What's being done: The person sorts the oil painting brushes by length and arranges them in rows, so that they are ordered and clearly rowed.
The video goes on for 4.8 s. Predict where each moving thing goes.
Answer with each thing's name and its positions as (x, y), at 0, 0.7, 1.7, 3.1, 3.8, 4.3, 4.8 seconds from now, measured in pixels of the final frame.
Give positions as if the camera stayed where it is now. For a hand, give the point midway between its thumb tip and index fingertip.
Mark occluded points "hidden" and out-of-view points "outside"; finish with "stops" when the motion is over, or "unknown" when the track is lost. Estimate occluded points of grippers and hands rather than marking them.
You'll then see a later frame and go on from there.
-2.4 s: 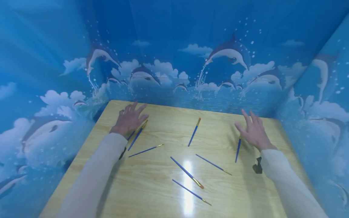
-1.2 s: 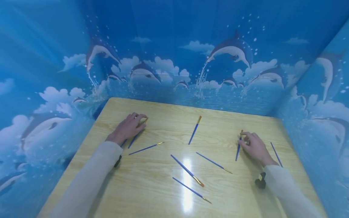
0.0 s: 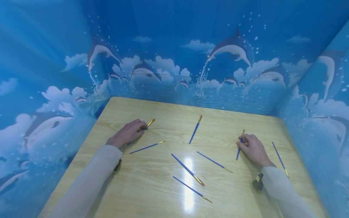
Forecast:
thick blue paintbrush: (140, 130) (145, 128) (174, 126) (185, 125) stops
left hand: (146, 130) (149, 131) (177, 125) (187, 122) (187, 121) (185, 121) (184, 134)

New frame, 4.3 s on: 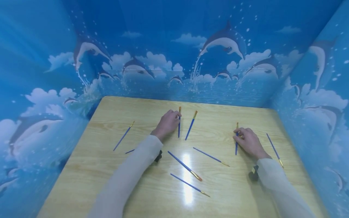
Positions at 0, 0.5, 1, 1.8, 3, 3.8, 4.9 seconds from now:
thick blue paintbrush: (185, 166) (185, 166) (185, 166) (185, 166) (186, 163) (185, 150) (172, 127)
left hand: (180, 118) (179, 131) (181, 143) (184, 163) (184, 164) (184, 155) (174, 127)

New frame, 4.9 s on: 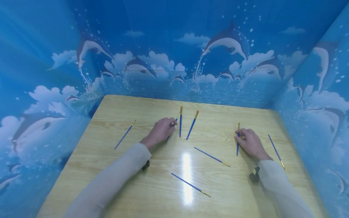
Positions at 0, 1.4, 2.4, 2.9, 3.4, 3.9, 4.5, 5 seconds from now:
left hand: (176, 127) (177, 121) (175, 120) (168, 124) (159, 130) (149, 139) (145, 145) (146, 146)

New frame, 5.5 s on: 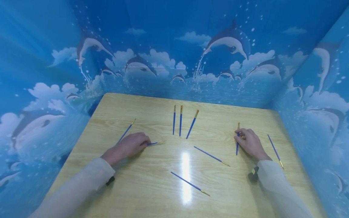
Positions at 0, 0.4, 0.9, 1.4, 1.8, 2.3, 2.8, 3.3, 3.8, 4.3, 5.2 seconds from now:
thin blue paintbrush: (147, 145) (152, 147) (161, 154) (166, 157) (166, 156) (166, 157) (166, 158) (167, 160) stops
left hand: (148, 144) (154, 147) (163, 153) (168, 155) (168, 155) (167, 157) (168, 155) (173, 144) (183, 134) (190, 126) (195, 122)

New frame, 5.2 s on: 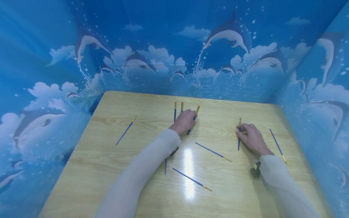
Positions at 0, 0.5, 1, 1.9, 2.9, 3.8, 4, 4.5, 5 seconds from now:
thick blue paintbrush: (193, 120) (195, 120) (199, 123) (187, 118) (169, 114) stops
left hand: (196, 119) (197, 119) (199, 123) (188, 117) (170, 112) (170, 114) (171, 114) (170, 113) (161, 112)

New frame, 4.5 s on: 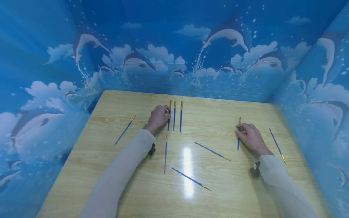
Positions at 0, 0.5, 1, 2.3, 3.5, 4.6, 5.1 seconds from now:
thin blue paintbrush: (125, 130) (125, 130) hidden (125, 130) (126, 129) (148, 140) (156, 151)
left hand: (170, 112) (160, 111) (150, 114) (129, 124) (130, 125) (152, 134) (159, 145)

